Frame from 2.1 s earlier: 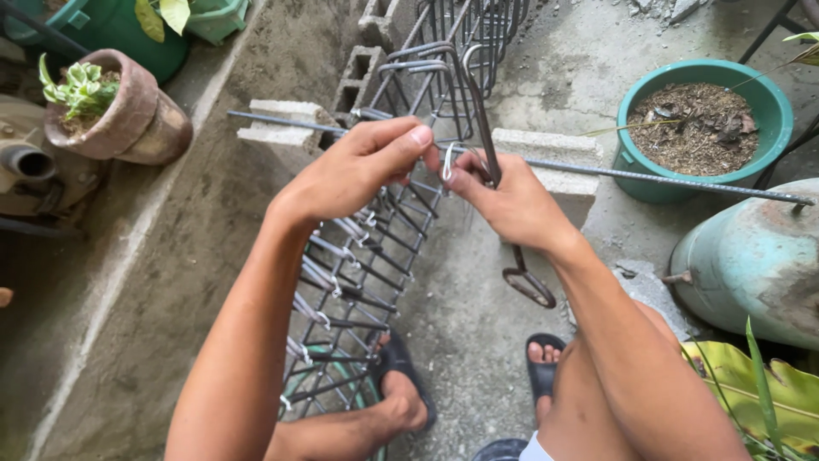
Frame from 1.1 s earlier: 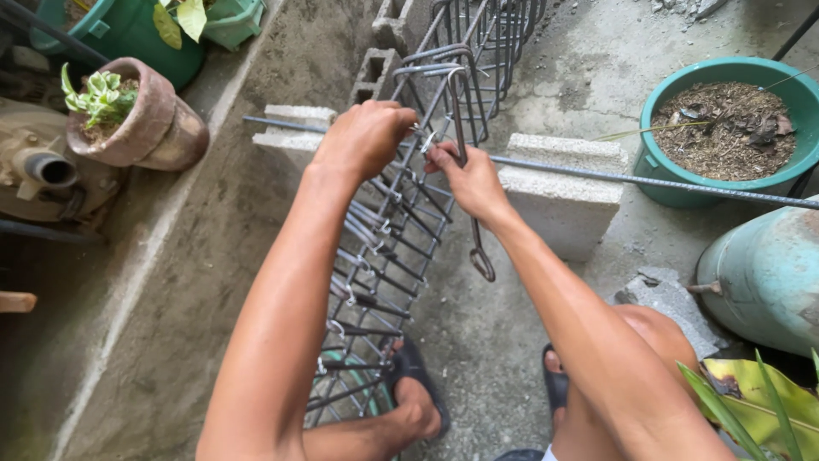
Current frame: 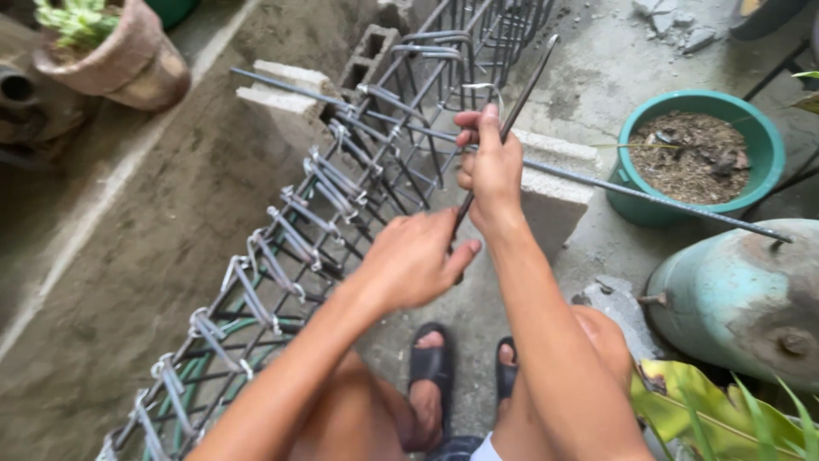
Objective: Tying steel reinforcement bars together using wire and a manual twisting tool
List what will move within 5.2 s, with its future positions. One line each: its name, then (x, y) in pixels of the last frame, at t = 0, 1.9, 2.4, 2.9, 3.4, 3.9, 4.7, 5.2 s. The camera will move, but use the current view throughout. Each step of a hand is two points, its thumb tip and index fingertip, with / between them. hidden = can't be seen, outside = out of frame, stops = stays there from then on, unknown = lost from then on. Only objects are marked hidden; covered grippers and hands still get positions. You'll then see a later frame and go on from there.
steel hook twisting tool with loop handle: (496, 143) (539, 72) (534, 59) (505, 74) (483, 105) (447, 151) (444, 158) (438, 152)
bent silver tie wire: (484, 90) (570, 35) (564, 29) (516, 64) (501, 81) (477, 39) (481, 66) (456, 77)
right hand: (495, 106)/(460, 119) (560, 38)/(533, 79) (554, 29)/(525, 72) (514, 61)/(498, 98) (486, 87)/(476, 115) (480, 52)/(483, 52) (485, 73)/(484, 74) (438, 84)/(444, 81)

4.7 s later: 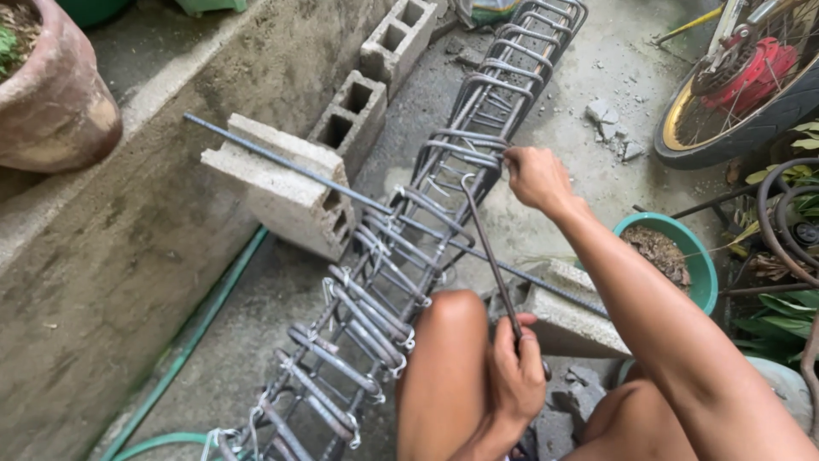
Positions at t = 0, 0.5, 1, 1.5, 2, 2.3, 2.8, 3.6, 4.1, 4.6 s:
steel hook twisting tool with loop handle: (496, 271) (494, 269) (486, 270) (483, 274) (496, 266) (500, 263) (496, 263) (490, 233) (493, 235) (490, 249)
bent silver tie wire: (504, 154) (484, 166) (463, 181) (484, 159) (503, 139) (502, 135) (501, 131) (498, 126) (517, 135) (543, 134)
rectangular steel rebar stirrup: (461, 150) (461, 150) (461, 150) (449, 166) (466, 144) (462, 138) (466, 131) (464, 149) (486, 151) (486, 151)
left hand: (526, 337)/(537, 322) (528, 338)/(538, 322) (524, 341)/(534, 323) (521, 344)/(531, 325) (527, 343)/(537, 325) (527, 344)/(536, 325) (525, 337)/(529, 313) (510, 278)/(523, 272) (505, 275)/(520, 276) (509, 291)/(516, 273)
right hand: (511, 164)/(503, 160) (468, 174)/(468, 167) (450, 203)/(460, 184) (474, 179)/(466, 175) (490, 157)/(484, 151) (485, 149)/(480, 146) (482, 147)/(482, 143) (500, 140)/(485, 138) (516, 144)/(496, 144) (530, 154)/(525, 148)

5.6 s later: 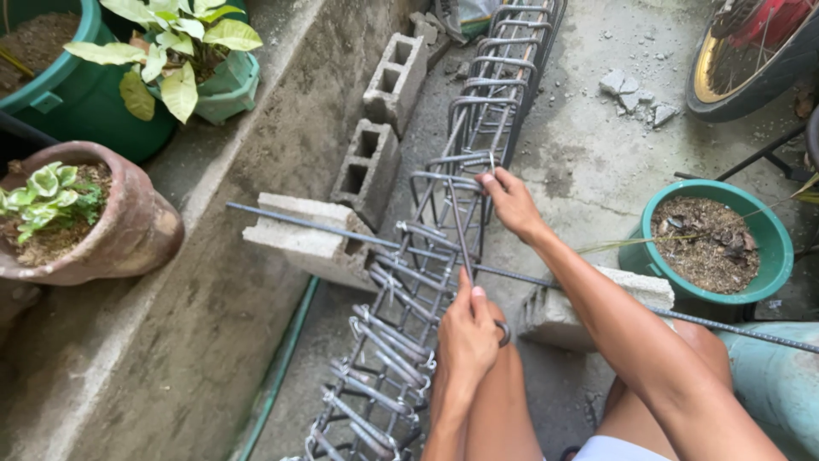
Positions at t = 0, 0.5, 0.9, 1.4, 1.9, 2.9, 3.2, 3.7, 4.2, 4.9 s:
steel hook twisting tool with loop handle: (466, 256) (460, 256) (462, 259) (462, 258) (463, 258) (463, 260) (464, 263) (495, 273) (495, 279) (492, 285)
bent silver tie wire: (491, 163) (487, 172) (551, 184) (538, 159) (532, 152) (542, 159) (517, 167) (475, 181) (476, 185) (480, 186)
left hand: (477, 296)/(466, 274) (473, 299)/(461, 277) (475, 298)/(463, 276) (474, 297)/(463, 276) (476, 297)/(464, 275) (475, 298)/(467, 276) (479, 301)/(470, 278) (504, 313)/(506, 288) (507, 315)/(513, 290) (502, 316)/(512, 293)
right hand: (486, 180)/(476, 183) (497, 177)/(495, 182) (488, 182)/(493, 174) (487, 201)/(479, 180) (478, 217)/(480, 175) (487, 194)/(496, 183) (487, 188)/(495, 181) (487, 188)/(483, 175) (486, 192)/(484, 181) (494, 193)/(486, 193)

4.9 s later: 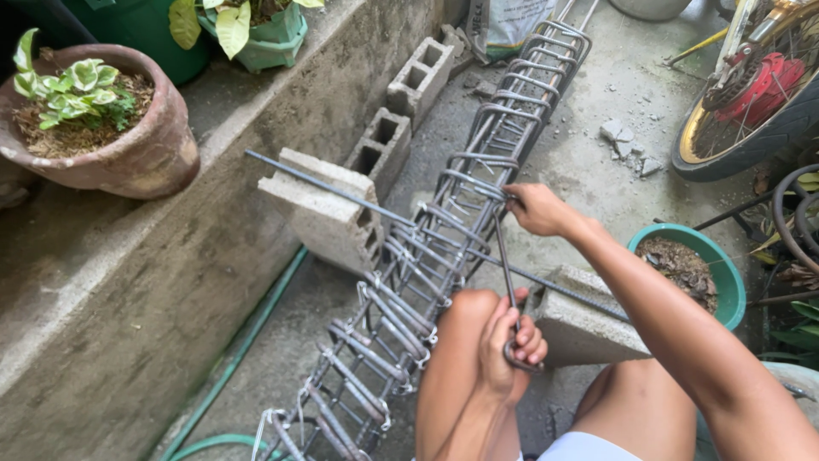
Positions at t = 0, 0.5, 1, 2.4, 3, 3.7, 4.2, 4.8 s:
left hand: (513, 312)/(524, 293) (512, 316)/(521, 286) (527, 336)/(530, 292) (536, 330)/(537, 297) (545, 327)/(531, 308) (518, 327)/(523, 289) (526, 332)/(528, 294) (560, 331)/(548, 295)
right hand: (514, 206)/(506, 205) (519, 199)/(513, 214) (515, 209)/(510, 218) (488, 231)/(487, 230) (485, 222)/(488, 226) (507, 215)/(498, 210) (488, 224)/(491, 225) (487, 222)/(484, 234)

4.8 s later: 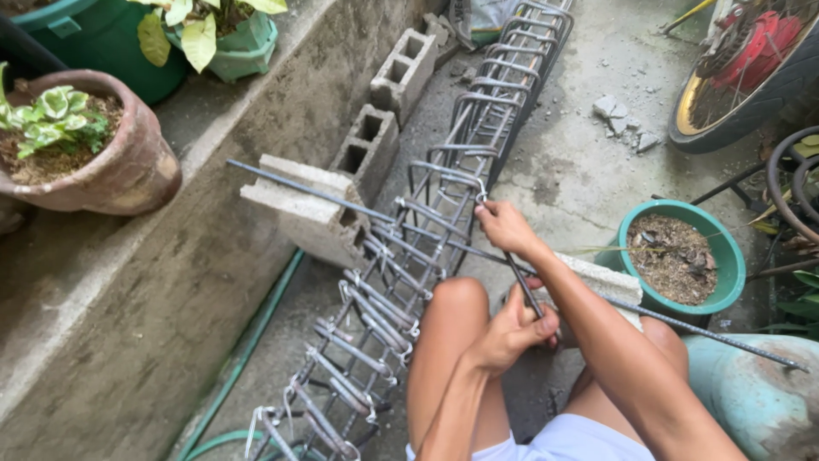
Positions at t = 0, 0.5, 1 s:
left hand: (552, 321)/(541, 283) (566, 326)/(536, 307) (526, 324)/(534, 307)

